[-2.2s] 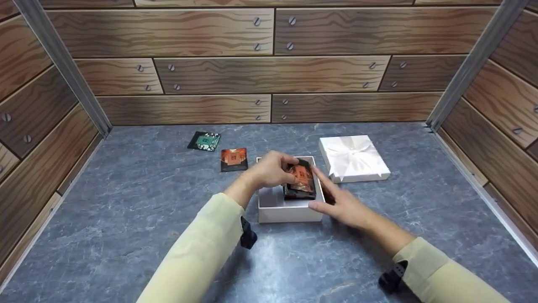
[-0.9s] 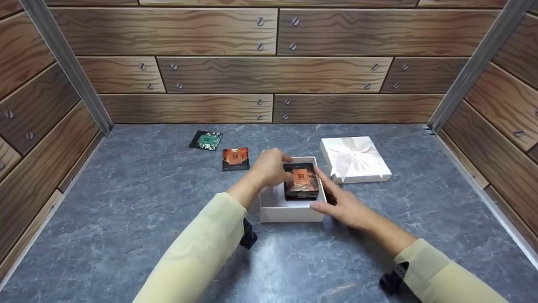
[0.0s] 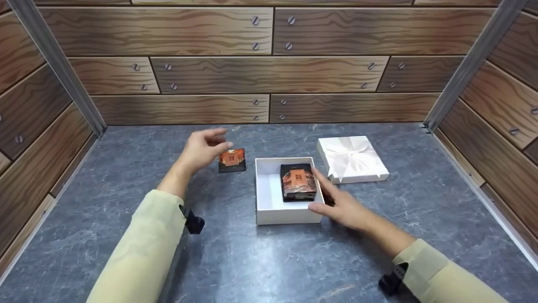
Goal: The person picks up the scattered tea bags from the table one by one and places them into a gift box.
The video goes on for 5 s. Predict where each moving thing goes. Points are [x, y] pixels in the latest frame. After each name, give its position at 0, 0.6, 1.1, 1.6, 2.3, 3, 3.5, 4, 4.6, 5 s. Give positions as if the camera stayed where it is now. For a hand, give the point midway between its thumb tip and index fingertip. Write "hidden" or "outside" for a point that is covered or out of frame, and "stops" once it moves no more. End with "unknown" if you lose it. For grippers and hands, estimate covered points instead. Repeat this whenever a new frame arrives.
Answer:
orange and black tea bag: [232, 160] [234, 160] [233, 159] [233, 160] [232, 161] [234, 159] [245, 144] [277, 161] [293, 172] [298, 174]
left hand: [239, 142] [238, 158] [237, 161] [238, 161] [238, 162] [241, 158] [257, 147] [286, 157] [305, 167] [305, 171]

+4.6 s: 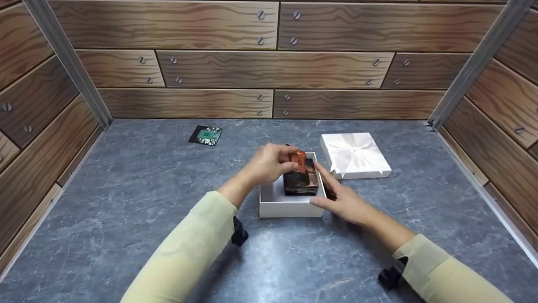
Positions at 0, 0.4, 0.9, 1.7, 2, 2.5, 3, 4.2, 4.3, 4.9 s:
green and black tea bag: [205, 135] [205, 135] [205, 135] [205, 135] [205, 135] [207, 134] [208, 134] [221, 146] [221, 149] [219, 154]
left hand: [307, 162] [307, 166] [307, 172] [306, 173] [300, 155] [240, 120] [214, 134] [229, 159] [228, 162] [225, 158]

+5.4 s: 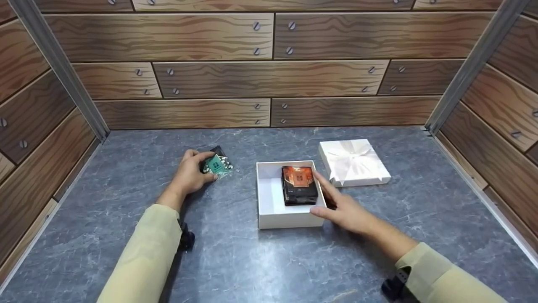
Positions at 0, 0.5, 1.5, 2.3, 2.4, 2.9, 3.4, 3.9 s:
green and black tea bag: [216, 162] [212, 160] [272, 163] [295, 173] [296, 174] [300, 179] stops
left hand: [225, 168] [222, 166] [276, 164] [299, 172] [300, 173] [304, 176] stops

